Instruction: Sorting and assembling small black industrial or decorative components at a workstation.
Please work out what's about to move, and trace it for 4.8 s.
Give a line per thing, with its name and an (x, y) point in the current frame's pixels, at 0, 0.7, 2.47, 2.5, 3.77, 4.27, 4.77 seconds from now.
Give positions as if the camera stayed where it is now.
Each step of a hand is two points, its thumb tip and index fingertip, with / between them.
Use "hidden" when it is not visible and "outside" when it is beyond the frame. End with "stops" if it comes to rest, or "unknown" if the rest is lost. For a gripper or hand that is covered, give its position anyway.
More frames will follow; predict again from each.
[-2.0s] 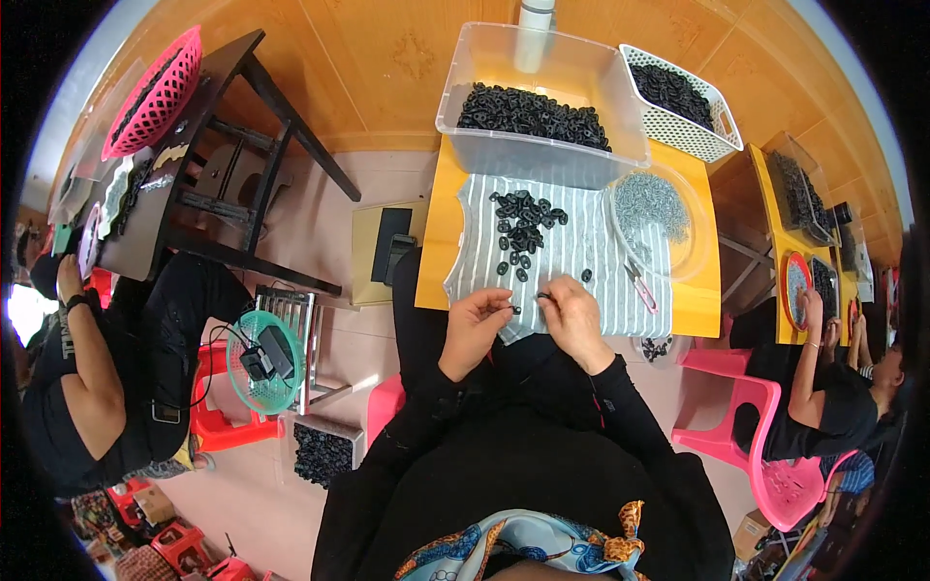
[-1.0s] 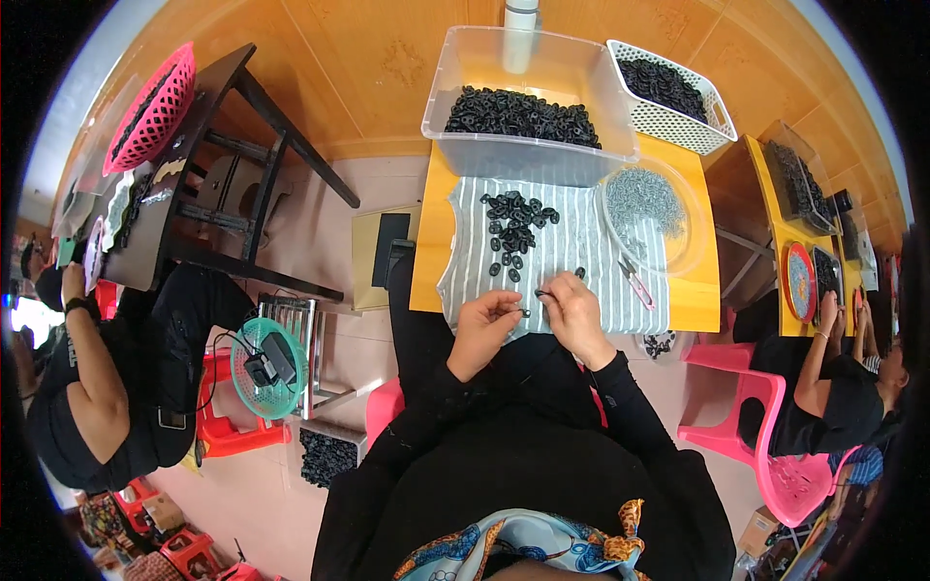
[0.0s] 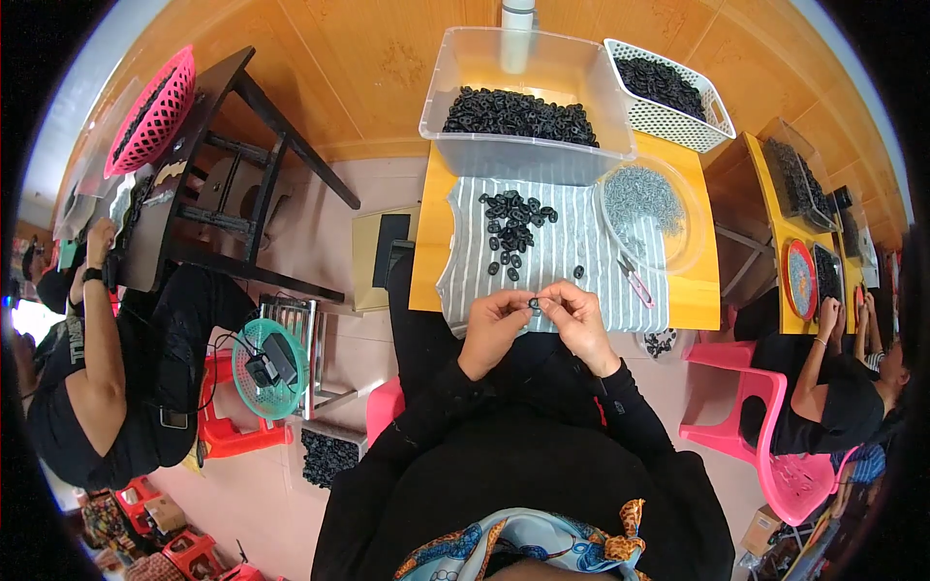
left hand: (529, 313)/(533, 297) (534, 314)/(539, 296) (193, 496)/(197, 469) (191, 495)/(195, 468) (196, 407)/(195, 345) unknown
right hand: (542, 302)/(540, 302) (548, 313)/(544, 297) (551, 292)/(549, 285) (544, 291)/(543, 284) (534, 307)/(532, 301) (544, 303)/(545, 296) (546, 302)/(547, 293)

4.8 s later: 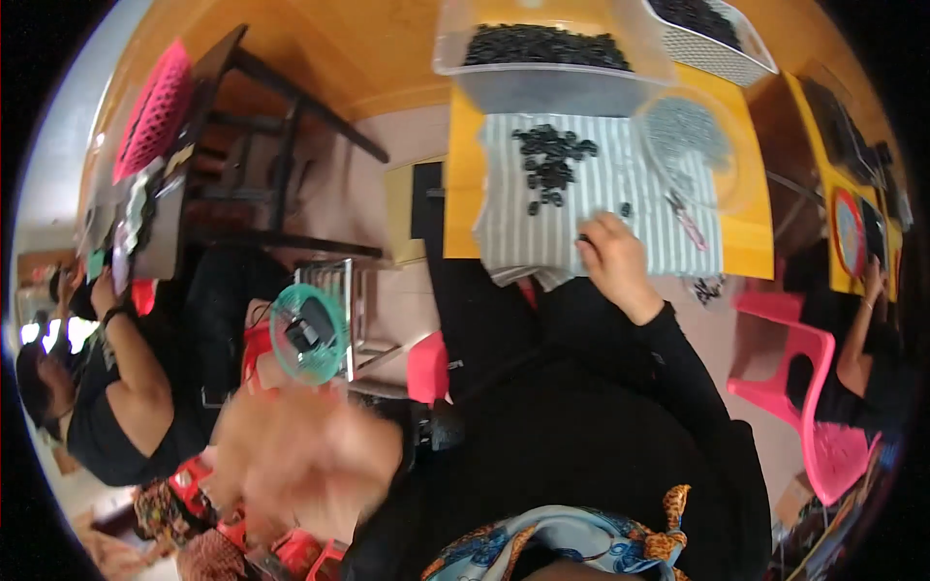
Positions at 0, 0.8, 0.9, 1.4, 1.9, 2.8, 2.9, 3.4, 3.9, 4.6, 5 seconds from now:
black oval plastic shell: (583, 238) (571, 234) (573, 234) (576, 234) (580, 239) (575, 233) (573, 231) hidden hidden (603, 211) (607, 211)
left hand: (256, 446)/(245, 441) (407, 306)/(407, 303) (370, 306)/(370, 307) (524, 255)/(537, 241) (562, 254)/(565, 236) (569, 233)/(572, 223) (569, 233)/(572, 223) (584, 218)/(588, 211) (585, 220)/(589, 224) (591, 218)/(595, 232) (599, 212)/(605, 226)
right hand: (583, 243)/(583, 232) (574, 242)/(576, 231) (577, 242)/(579, 232) (583, 242)/(584, 231) (587, 245)/(585, 235) (623, 192)/(624, 190) (622, 190)/(623, 189) (596, 217)/(592, 215) (597, 220)/(595, 222) (607, 223)/(605, 228) (619, 221)/(619, 221)

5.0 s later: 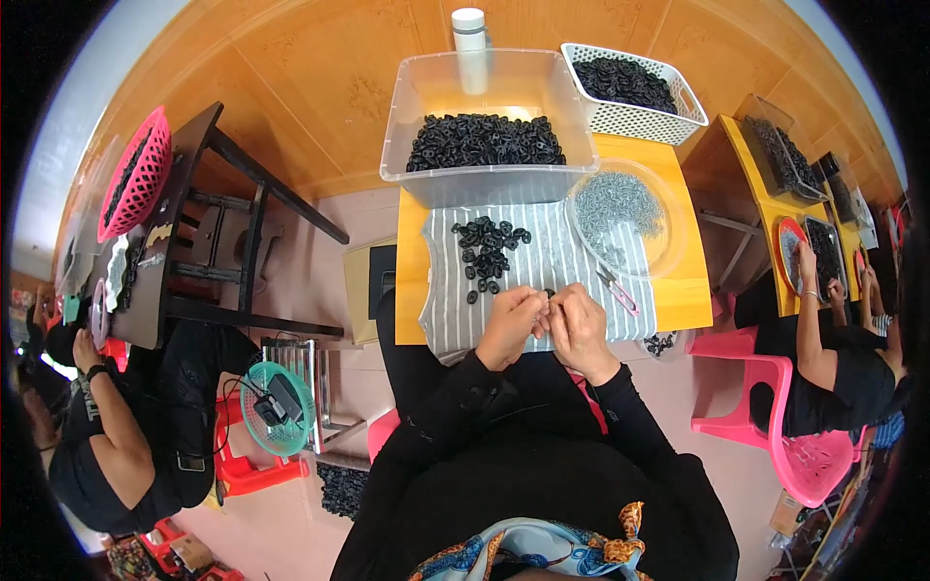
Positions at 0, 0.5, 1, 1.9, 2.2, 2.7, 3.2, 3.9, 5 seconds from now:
black oval plastic shell: (549, 293) (530, 302) (512, 311) stops
left hand: (542, 295)/(547, 307) (542, 292)/(540, 306) (530, 287)/(521, 288) (470, 301)/(467, 295) (469, 301)/(470, 291) (497, 301)/(494, 294) (494, 270)/(497, 266) (492, 297)/(493, 285) (504, 301)/(505, 299)
right hand: (559, 302)/(558, 303) (555, 299)/(554, 308) (570, 317)/(573, 314) stops

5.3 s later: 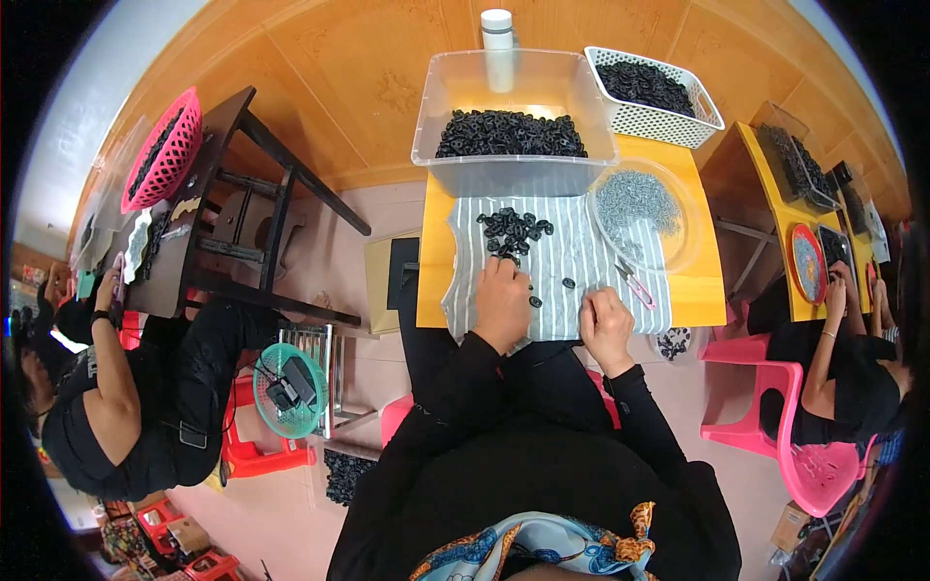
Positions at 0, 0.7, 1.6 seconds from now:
black oval plastic shell: (535, 301) (556, 307) (554, 306)
left hand: (524, 291)/(523, 285) (549, 313)/(558, 295) (549, 313)/(553, 290)
right hand: (590, 302)/(591, 301) (564, 295)/(560, 300) (561, 299)/(560, 305)

